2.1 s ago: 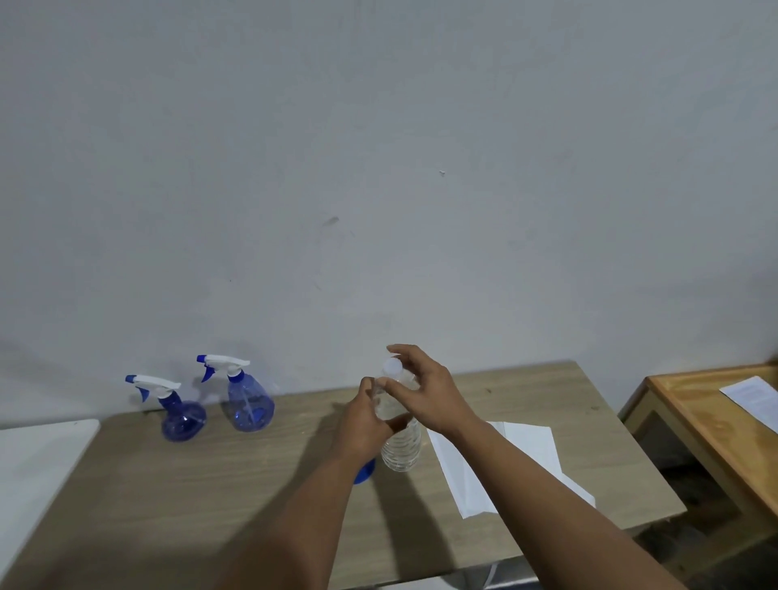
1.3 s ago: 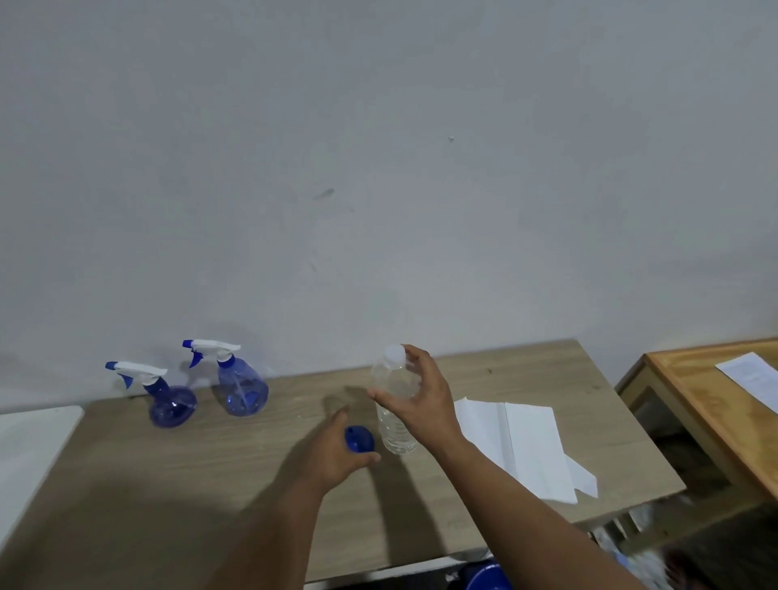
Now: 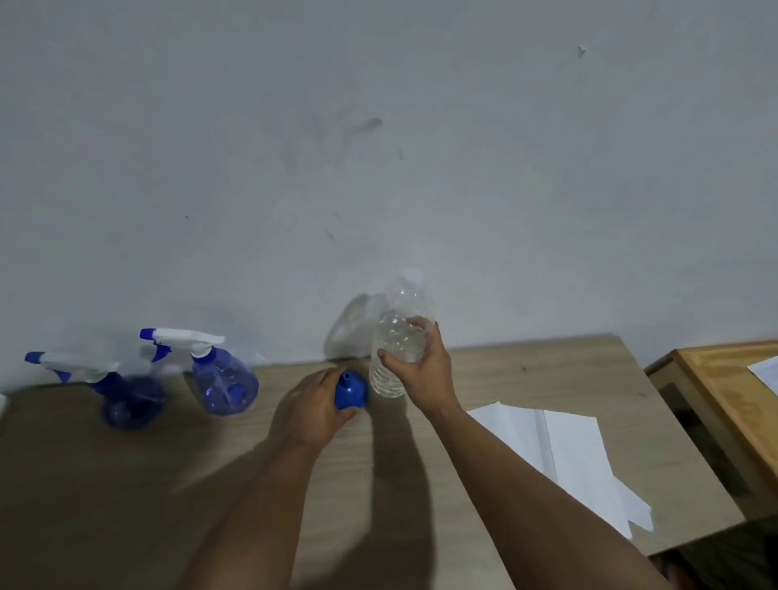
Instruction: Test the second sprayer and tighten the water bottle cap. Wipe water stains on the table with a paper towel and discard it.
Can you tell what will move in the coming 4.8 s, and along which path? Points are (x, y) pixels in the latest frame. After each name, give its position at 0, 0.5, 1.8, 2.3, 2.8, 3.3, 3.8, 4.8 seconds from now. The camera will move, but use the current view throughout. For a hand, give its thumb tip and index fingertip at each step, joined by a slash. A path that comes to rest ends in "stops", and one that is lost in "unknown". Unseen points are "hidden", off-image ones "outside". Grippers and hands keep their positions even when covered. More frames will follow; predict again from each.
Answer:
white paper towel: (517, 440) (517, 440) (517, 440) (516, 456) (545, 438) (569, 408) (421, 447) (89, 504)
left hand: (360, 410)/(345, 372) (358, 406)/(341, 369) (506, 494)/(484, 448) (506, 468)/(514, 445) (537, 434)/(561, 411) (565, 411)/(589, 390) (374, 459)/(390, 436) (10, 514)/(10, 479)
right hand: (382, 359)/(408, 328) (366, 363)/(401, 327) (539, 487)/(535, 465) (560, 477)/(557, 461) (617, 461)/(601, 448) (607, 414)/(588, 420) (482, 436)/(498, 410) (121, 489)/(130, 470)

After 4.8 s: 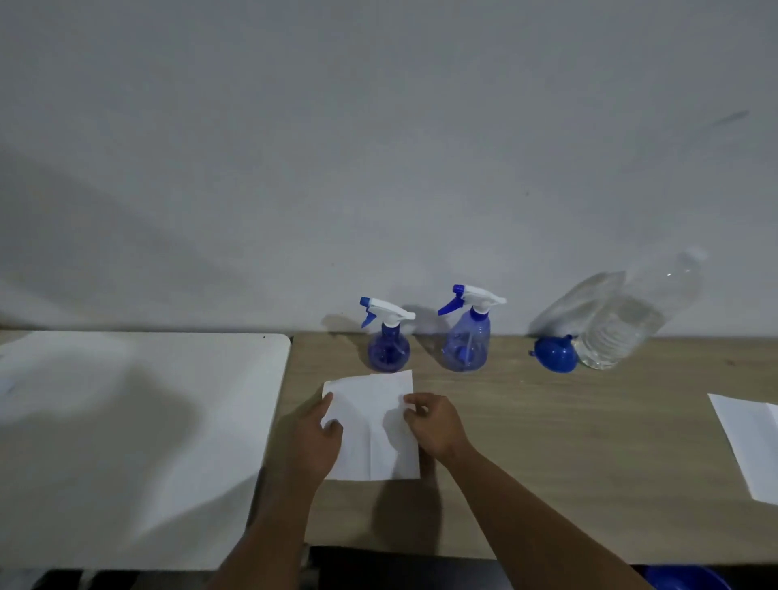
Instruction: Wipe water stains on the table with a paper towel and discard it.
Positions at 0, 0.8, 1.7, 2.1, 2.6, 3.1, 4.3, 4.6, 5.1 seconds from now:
white paper towel: (371, 426) (353, 425) (406, 426) (469, 426) (556, 423) (616, 432) (658, 442) (640, 453) (529, 448)
left hand: (337, 420)/(326, 395) (336, 426)/(328, 391) (394, 430)/(379, 398) (464, 433)/(446, 401) (542, 429)/(523, 396) (606, 427)/(586, 396) (660, 454)/(636, 412) (645, 471)/(619, 421) (521, 465)/(508, 422)
right hand: (408, 415)/(404, 402) (356, 421)/(377, 384) (418, 422)/(433, 388) (476, 428)/(492, 397) (581, 423)/(583, 388) (662, 425)/(651, 394) (687, 450)/(679, 419) (663, 465)/(661, 437) (548, 456)/(552, 423)

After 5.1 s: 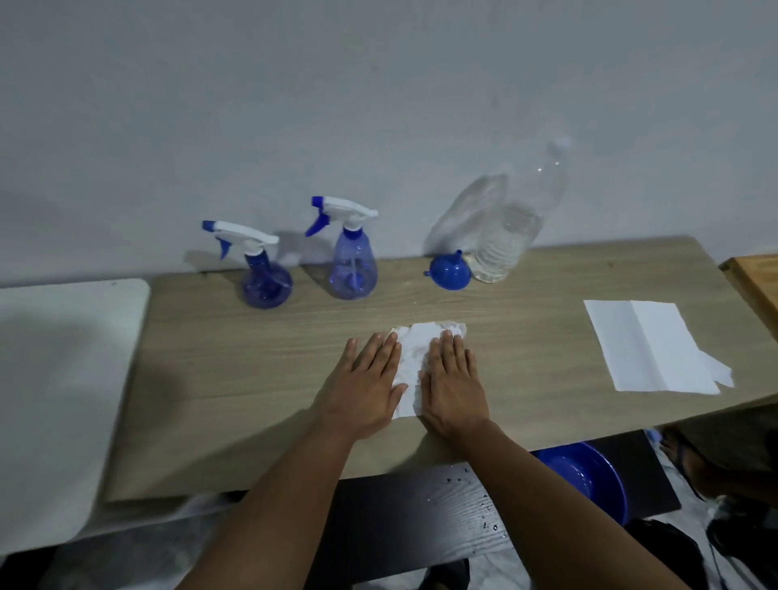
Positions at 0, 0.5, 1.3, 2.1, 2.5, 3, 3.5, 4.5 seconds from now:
white paper towel: (415, 365) (233, 374) (187, 412) (339, 440) (465, 425) (527, 363) (516, 323) outside
left hand: (403, 383)/(395, 343) (215, 396)/(210, 358) (173, 433)/(154, 394) (327, 473)/(304, 433) (461, 462)/(431, 423) (527, 385)/(500, 347) (504, 333)/(495, 309) outside
right hand: (428, 370)/(439, 339) (230, 389)/(258, 345) (193, 424)/(215, 376) (356, 457)/(367, 411) (483, 440)/(486, 400) (539, 374)/(547, 339) (536, 328)/(532, 301) outside

